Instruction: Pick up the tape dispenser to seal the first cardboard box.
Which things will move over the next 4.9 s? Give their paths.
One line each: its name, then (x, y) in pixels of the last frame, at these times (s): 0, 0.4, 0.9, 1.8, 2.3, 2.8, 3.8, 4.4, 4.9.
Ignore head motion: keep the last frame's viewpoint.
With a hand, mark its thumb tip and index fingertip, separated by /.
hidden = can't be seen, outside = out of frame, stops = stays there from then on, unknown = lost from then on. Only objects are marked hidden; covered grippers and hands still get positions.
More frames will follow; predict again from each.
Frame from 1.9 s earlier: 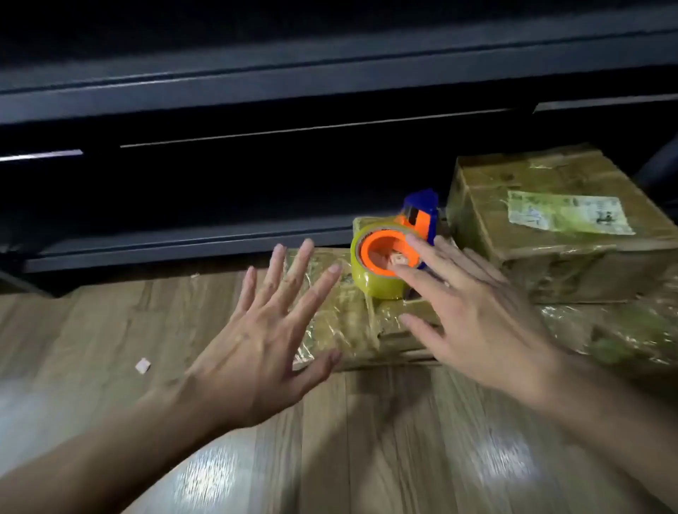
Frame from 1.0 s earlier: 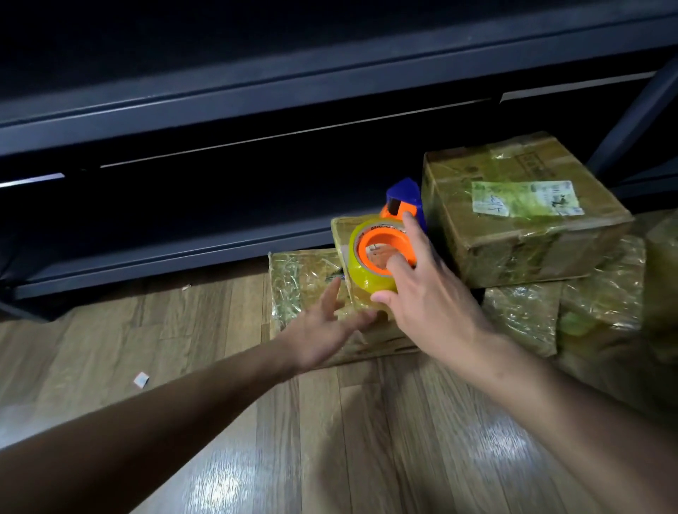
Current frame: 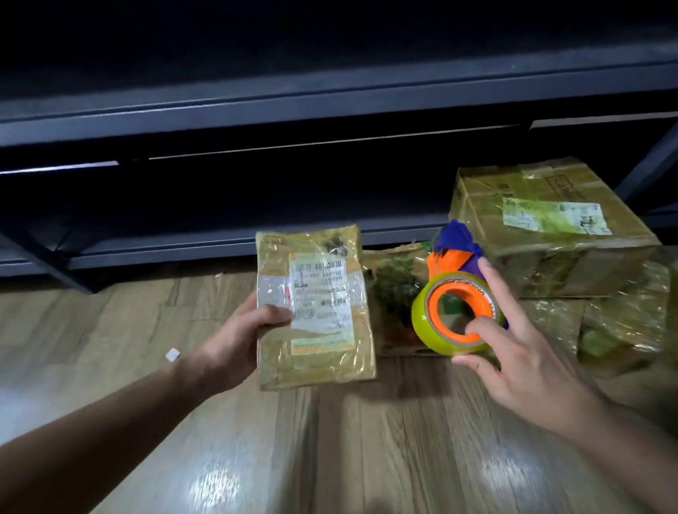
blue and orange tape dispenser: (456, 294) (410, 284) (406, 299) (403, 266) stops
small taped cardboard box: (315, 305) (282, 383) (325, 354) (337, 274) (352, 292) (345, 300) (348, 311) (333, 328) (337, 328)
left hand: (293, 320)/(303, 303) (262, 413)/(271, 355) (299, 369)/(303, 334) (338, 318)/(306, 295) (301, 319)/(302, 284) (267, 287)/(278, 275) (282, 327)/(261, 267) (295, 331)/(287, 301) (301, 341)/(291, 309)
right hand: (455, 360)/(475, 346) (414, 329)/(427, 314) (435, 336)/(427, 334) (383, 297)/(378, 284) (412, 281)/(424, 271) (418, 255)/(415, 241) (405, 310)/(429, 253) (389, 345)/(424, 265) (381, 342)/(415, 254)

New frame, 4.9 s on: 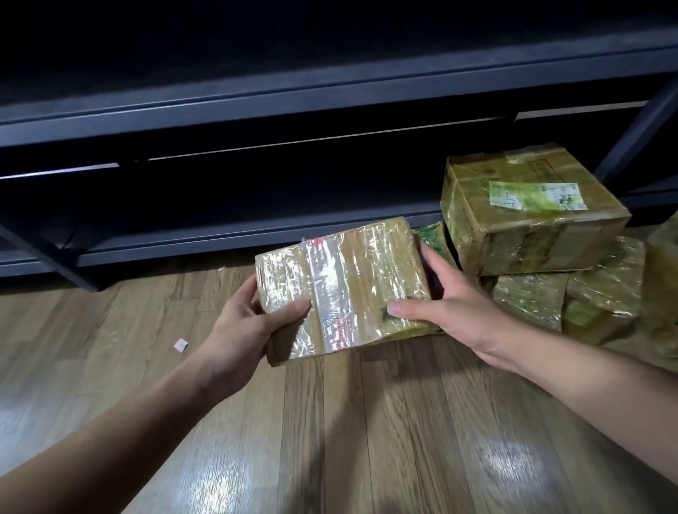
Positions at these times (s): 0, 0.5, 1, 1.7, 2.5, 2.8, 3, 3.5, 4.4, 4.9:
small taped cardboard box: (343, 289) (355, 300) (352, 278) (349, 297) (358, 297) (356, 295) (359, 290) (361, 305) (390, 298) (388, 303)
left hand: (309, 311)/(297, 285) (303, 284)/(282, 270) (304, 281)/(290, 247) (295, 272)/(281, 263) (293, 269)/(295, 263) (331, 309)/(298, 243) (323, 310)/(293, 244) (328, 314)/(323, 249) (381, 342)/(338, 242) (366, 322)/(337, 255)
right hand: (382, 306)/(410, 230) (380, 268)/(426, 235) (404, 231)/(419, 214) (389, 257)/(410, 221) (398, 286)/(389, 292) (394, 295)/(396, 264) (405, 299)/(403, 267) (423, 261)/(380, 301) (443, 261)/(406, 275) (434, 270)/(398, 282)

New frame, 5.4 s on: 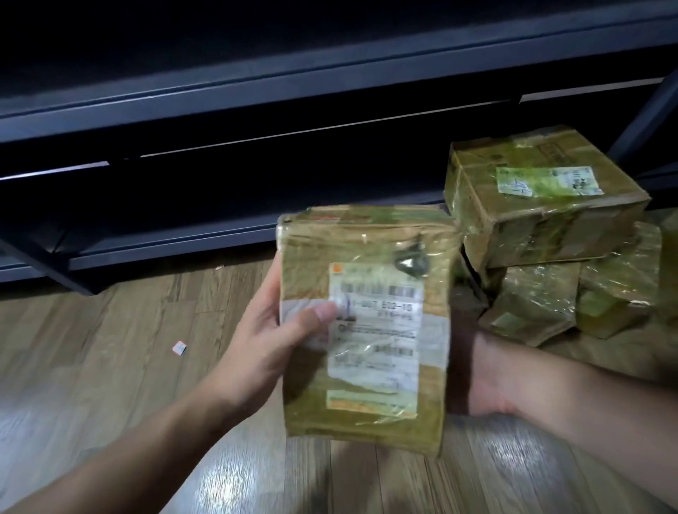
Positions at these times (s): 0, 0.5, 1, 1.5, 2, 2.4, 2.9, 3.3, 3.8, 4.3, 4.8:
blue and orange tape dispenser: (404, 231) (404, 231) (401, 271) (400, 279) (451, 261) (444, 226) (417, 241) (417, 228) (337, 245) (335, 257) (343, 256)
small taped cardboard box: (368, 326) (283, 350) (280, 370) (269, 408) (311, 329) (347, 288) (346, 301) (350, 301) (355, 304) (359, 307) (360, 304)
left hand: (348, 320)/(332, 279) (252, 321)/(270, 321) (245, 360)/(259, 312) (204, 394)/(260, 365) (329, 285)/(336, 286) (371, 249)/(357, 246) (332, 325)/(298, 252) (333, 318)/(289, 252) (340, 311)/(293, 247) (349, 334)/(318, 245) (347, 334)/(318, 245)
right hand: (391, 299)/(356, 350) (424, 257)/(457, 268) (422, 288)/(427, 287) (433, 270)/(404, 270) (485, 288)/(458, 252) (467, 266)/(463, 226) (443, 260)/(442, 218) (446, 229)/(458, 203) (357, 263)/(356, 211) (357, 265)/(341, 229) (383, 265)/(362, 232)

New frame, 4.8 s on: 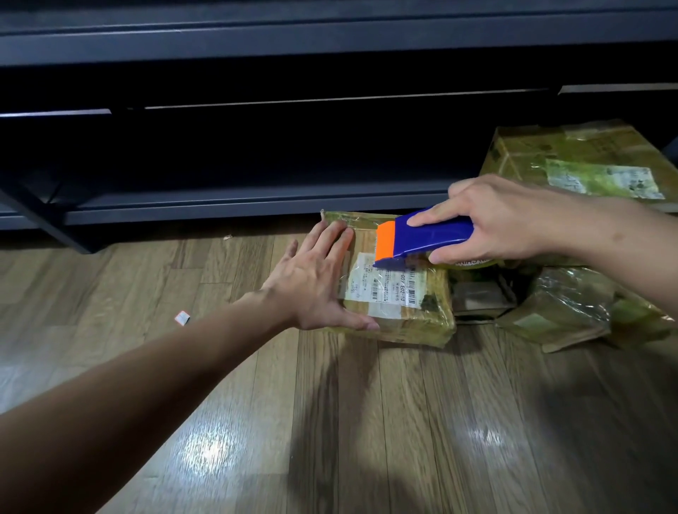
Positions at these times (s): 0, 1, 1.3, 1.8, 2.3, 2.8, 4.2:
blue and orange tape dispenser: (426, 240) (502, 253) (518, 235) (544, 214) (457, 179) (519, 201) (392, 217)
small taped cardboard box: (392, 293) (389, 288) (404, 276) (428, 258) (384, 261) (377, 254) (401, 271)
left hand: (379, 323)/(348, 224) (429, 331)/(439, 221) (432, 312)/(446, 197) (431, 285)/(400, 179) (407, 290)/(386, 169) (410, 290)/(378, 174) (390, 300)/(354, 205)
right hand: (430, 253)/(404, 214) (510, 268)/(483, 215) (535, 253)/(503, 192) (572, 235)/(531, 169) (475, 155)/(405, 129) (545, 196)/(490, 150) (394, 202)/(355, 185)

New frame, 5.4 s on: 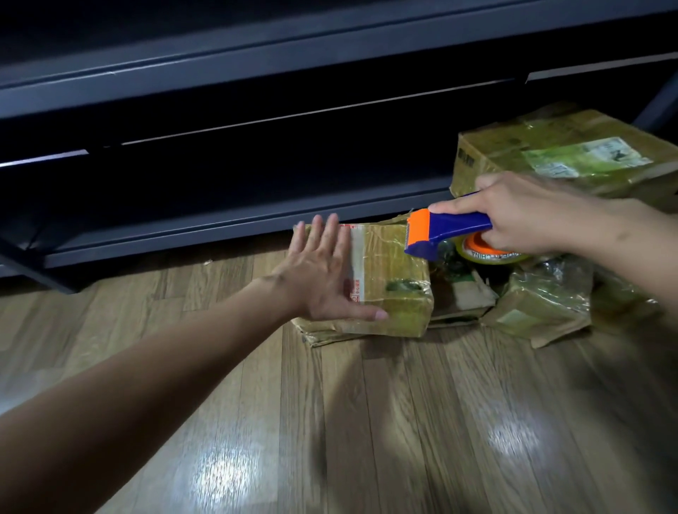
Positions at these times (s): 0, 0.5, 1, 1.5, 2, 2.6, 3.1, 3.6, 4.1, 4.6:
blue and orange tape dispenser: (458, 232) (454, 225) (481, 247) (433, 209) (366, 174) (424, 215) (390, 214) (304, 245) (330, 241) (358, 241)
small taped cardboard box: (371, 279) (358, 278) (319, 281) (345, 270) (316, 271) (317, 265) (298, 272) (347, 292) (353, 292) (373, 293)
left hand: (386, 316)/(346, 219) (428, 314)/(397, 224) (368, 329)/(359, 221) (352, 304)/(314, 192) (329, 257)/(317, 187) (337, 287)/(309, 181) (333, 177)/(314, 179) (288, 236)/(298, 234) (318, 320)/(303, 229) (341, 320)/(323, 224)
right hand: (470, 224)/(423, 190) (466, 215)/(412, 192) (499, 242)/(450, 201) (462, 214)/(407, 167) (369, 141)/(306, 145) (454, 208)/(395, 174) (412, 210)/(363, 164) (311, 222)/(294, 210) (333, 228)/(293, 220) (360, 238)/(312, 217)

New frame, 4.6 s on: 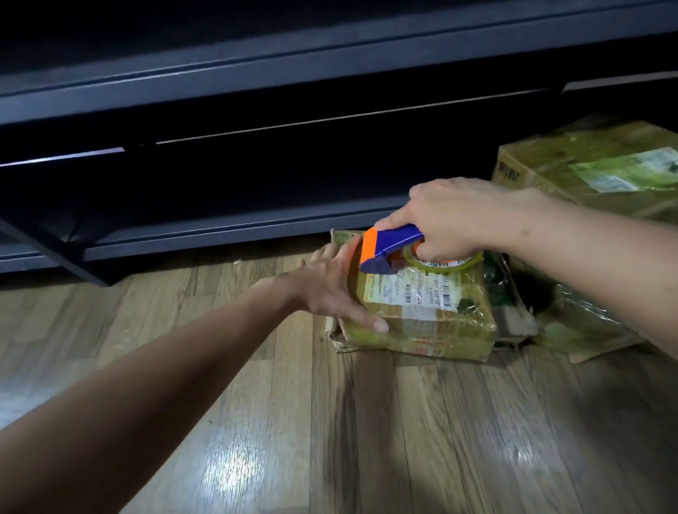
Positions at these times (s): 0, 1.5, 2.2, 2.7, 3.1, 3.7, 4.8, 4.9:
blue and orange tape dispenser: (408, 247) (501, 254) (449, 249) (446, 228) (533, 240) (488, 261) (405, 166) (421, 169)
small taped cardboard box: (417, 300) (405, 294) (364, 282) (365, 281) (368, 283) (370, 281) (367, 268) (372, 267)
left hand: (389, 326)/(364, 228) (432, 330)/(415, 230) (391, 318)/(376, 220) (397, 321)/(376, 221) (395, 315)/(375, 220) (418, 323)/(438, 225) (388, 248)/(362, 167) (395, 256)/(368, 171)
right hand: (410, 243)/(361, 221) (510, 281)/(487, 230) (463, 292)/(461, 237) (444, 235)/(426, 206) (560, 243)/(517, 204) (509, 270)/(470, 237) (409, 149)/(352, 156) (432, 157)/(370, 153)

